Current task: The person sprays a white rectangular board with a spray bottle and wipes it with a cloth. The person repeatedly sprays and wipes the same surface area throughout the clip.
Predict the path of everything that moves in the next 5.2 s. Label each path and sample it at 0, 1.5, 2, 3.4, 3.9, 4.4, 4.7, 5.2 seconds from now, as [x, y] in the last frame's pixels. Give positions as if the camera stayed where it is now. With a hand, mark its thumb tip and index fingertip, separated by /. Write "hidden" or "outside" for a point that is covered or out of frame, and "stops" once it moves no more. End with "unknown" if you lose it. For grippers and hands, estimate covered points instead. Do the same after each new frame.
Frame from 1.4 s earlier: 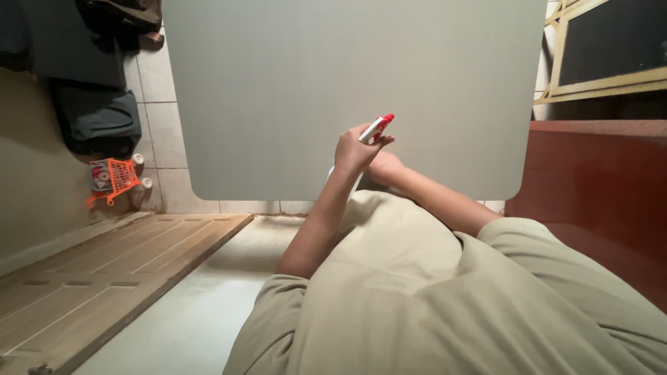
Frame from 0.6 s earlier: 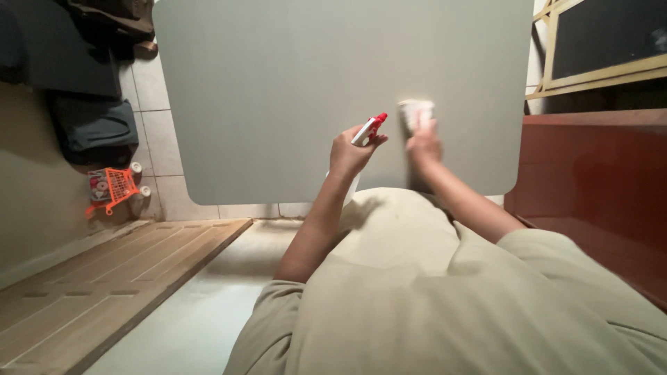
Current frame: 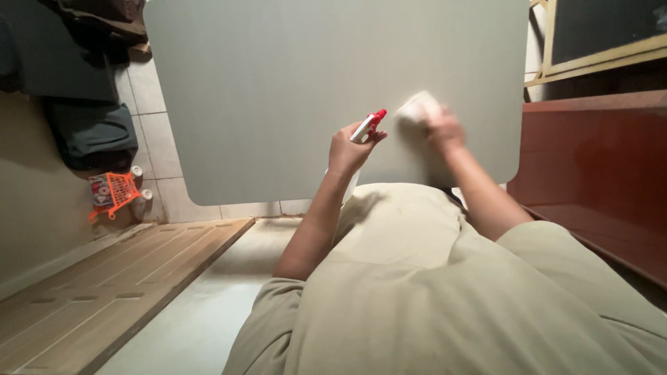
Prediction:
white cloth: [419, 109] [457, 113] [429, 99] [401, 153] [435, 116] [450, 126] [458, 110] [429, 150]
left hand: [385, 134]/[374, 135] [397, 144]/[375, 143] [390, 132]/[376, 133] [383, 132]/[373, 130] [378, 134]/[371, 132] stops
right hand: [426, 120]/[435, 112] [464, 134]/[461, 107] [420, 116]/[432, 96] [420, 168]/[402, 154] [430, 131]/[447, 119] [451, 132]/[461, 123] [457, 132]/[457, 109] [443, 165]/[427, 151]

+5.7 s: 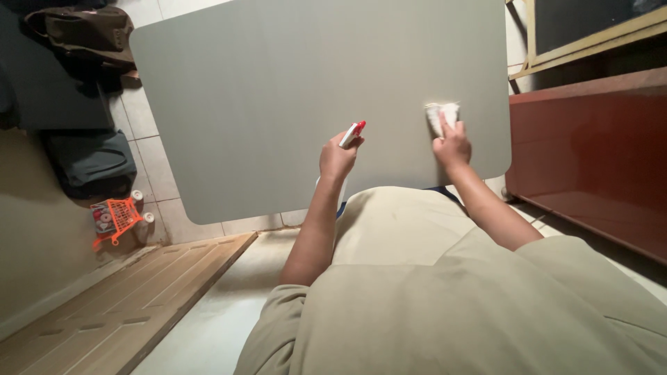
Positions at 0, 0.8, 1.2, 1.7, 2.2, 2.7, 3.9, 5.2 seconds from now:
white cloth: [442, 117] [439, 118] [439, 118] [384, 107] [401, 119] [382, 163] [433, 107] [381, 145]
left hand: [364, 140]/[358, 138] [381, 146]/[362, 145] [381, 144]/[365, 145] [372, 133]/[356, 141] [362, 132]/[352, 134] [363, 134]/[354, 135] stops
right hand: [442, 140]/[439, 113] [440, 141]/[437, 113] [440, 141]/[438, 114] [389, 129]/[384, 103] [417, 134]/[399, 113] [400, 175]/[378, 167] [442, 127]/[433, 106] [400, 160]/[379, 144]

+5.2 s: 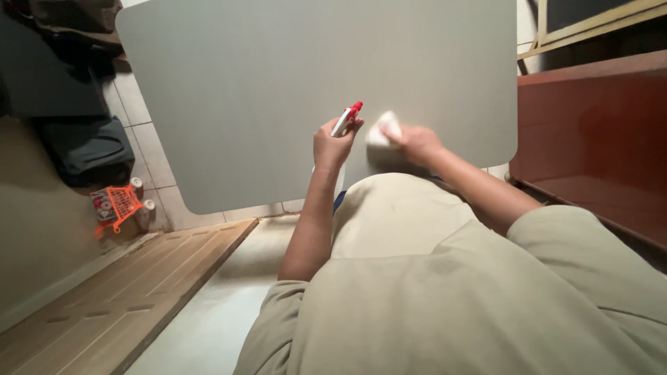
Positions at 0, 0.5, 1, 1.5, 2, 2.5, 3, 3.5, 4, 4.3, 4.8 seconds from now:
white spray bottle with red nozzle: [333, 147] [327, 154] [327, 148] [326, 149] [313, 153] [331, 122] [339, 114] [346, 117] [357, 116] [359, 121] [355, 145]
white cloth: [384, 130] [414, 110] [414, 110] [414, 109] [446, 73] [351, 164] [404, 93] [398, 108] [451, 82] stops
left hand: [363, 124]/[354, 124] [361, 132]/[355, 128] [374, 128]/[354, 129] [371, 126]/[354, 131] [362, 123]/[346, 131] [349, 97]/[347, 99] [347, 93]/[344, 91] [372, 108]/[342, 88] [382, 124]/[359, 89] [383, 119]/[367, 94] [381, 133]/[370, 130]
right hand: [403, 145]/[382, 130] [428, 123]/[412, 104] [426, 127]/[414, 102] [426, 126]/[415, 101] [447, 93]/[455, 61] [368, 161]/[345, 166] [412, 114]/[407, 84] [412, 131]/[402, 101] [454, 112]/[467, 77] stops

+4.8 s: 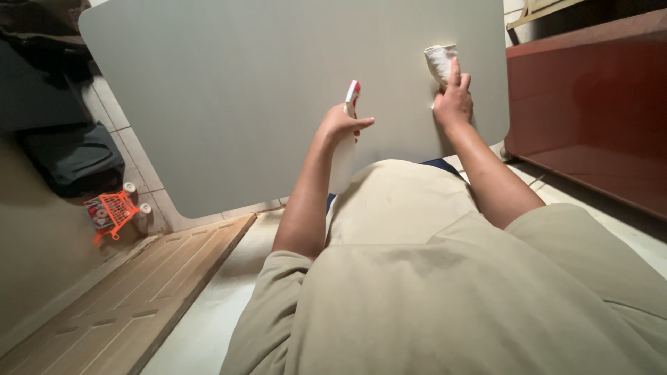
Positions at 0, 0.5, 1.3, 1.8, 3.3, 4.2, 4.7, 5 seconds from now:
white spray bottle with red nozzle: [344, 138] [344, 141] [337, 142] [337, 142] [331, 152] [340, 134] [335, 135] [333, 140]
white cloth: [441, 64] [438, 57] [399, 102] [409, 92] [397, 124] [402, 60] [407, 137] [461, 56]
left hand: [370, 123]/[359, 121] [370, 128]/[356, 121] [365, 118]/[352, 108] [362, 120]/[349, 109] [356, 128]/[339, 119] [349, 116]/[348, 97] [344, 113]/[343, 99] [340, 118]/[338, 102]
right hand: [444, 94]/[457, 57] [428, 81]/[453, 52] [406, 107]/[413, 100] [424, 120]/[415, 100] [416, 129]/[397, 124] [409, 86]/[407, 56] [425, 144]/[408, 138] [469, 76]/[468, 49]

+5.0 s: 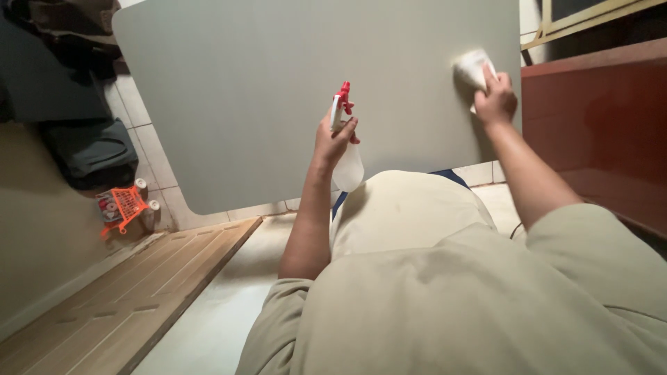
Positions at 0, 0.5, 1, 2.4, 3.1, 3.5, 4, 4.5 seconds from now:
white spray bottle with red nozzle: [346, 141] [342, 141] [336, 145] [337, 146] [329, 150] [334, 149] [332, 145] [344, 130]
white cloth: [474, 70] [366, 130] [449, 70] [373, 77] [406, 79] [388, 144] [471, 76] [418, 115]
left hand: [355, 120]/[354, 105] [351, 119]/[349, 107] [342, 123]/[341, 109] [344, 126]/[342, 113] [334, 128]/[329, 109] [339, 127]/[334, 109] [338, 125]/[328, 101] [369, 117]/[364, 106]
right hand: [482, 90]/[482, 63] [385, 147]/[364, 137] [463, 87]/[457, 66] [379, 107]/[375, 75] [428, 86]/[406, 77] [413, 154]/[393, 147] [487, 97]/[479, 71] [435, 140]/[419, 116]

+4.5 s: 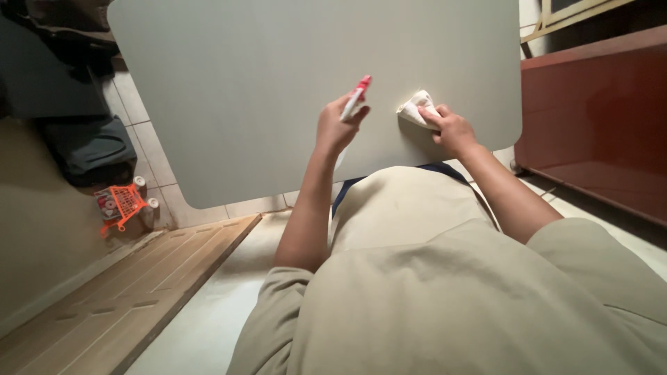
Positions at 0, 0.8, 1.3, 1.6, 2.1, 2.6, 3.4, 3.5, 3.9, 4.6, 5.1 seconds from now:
white cloth: [418, 109] [417, 110] [419, 110] [441, 72] [370, 137] [440, 78] [464, 71] [434, 84] [434, 130] [398, 124] [469, 70]
left hand: [369, 110]/[364, 99] [410, 92]/[382, 105] [407, 88]/[382, 108] [398, 91]/[386, 104] [381, 83]/[371, 102] [376, 90]/[366, 109] [372, 90]/[367, 105] [370, 89]/[363, 107] [361, 90]/[356, 100] [352, 88]/[352, 100] [351, 88]/[350, 99]
right hand: [435, 134]/[419, 110] [433, 136]/[418, 110] [434, 135]/[420, 109] [456, 97]/[448, 67] [394, 147]/[368, 140] [449, 103]/[445, 76] [484, 88]/[474, 65] [444, 111]/[439, 89] [449, 137]/[435, 131] [419, 139]/[397, 129] [484, 86]/[473, 65]

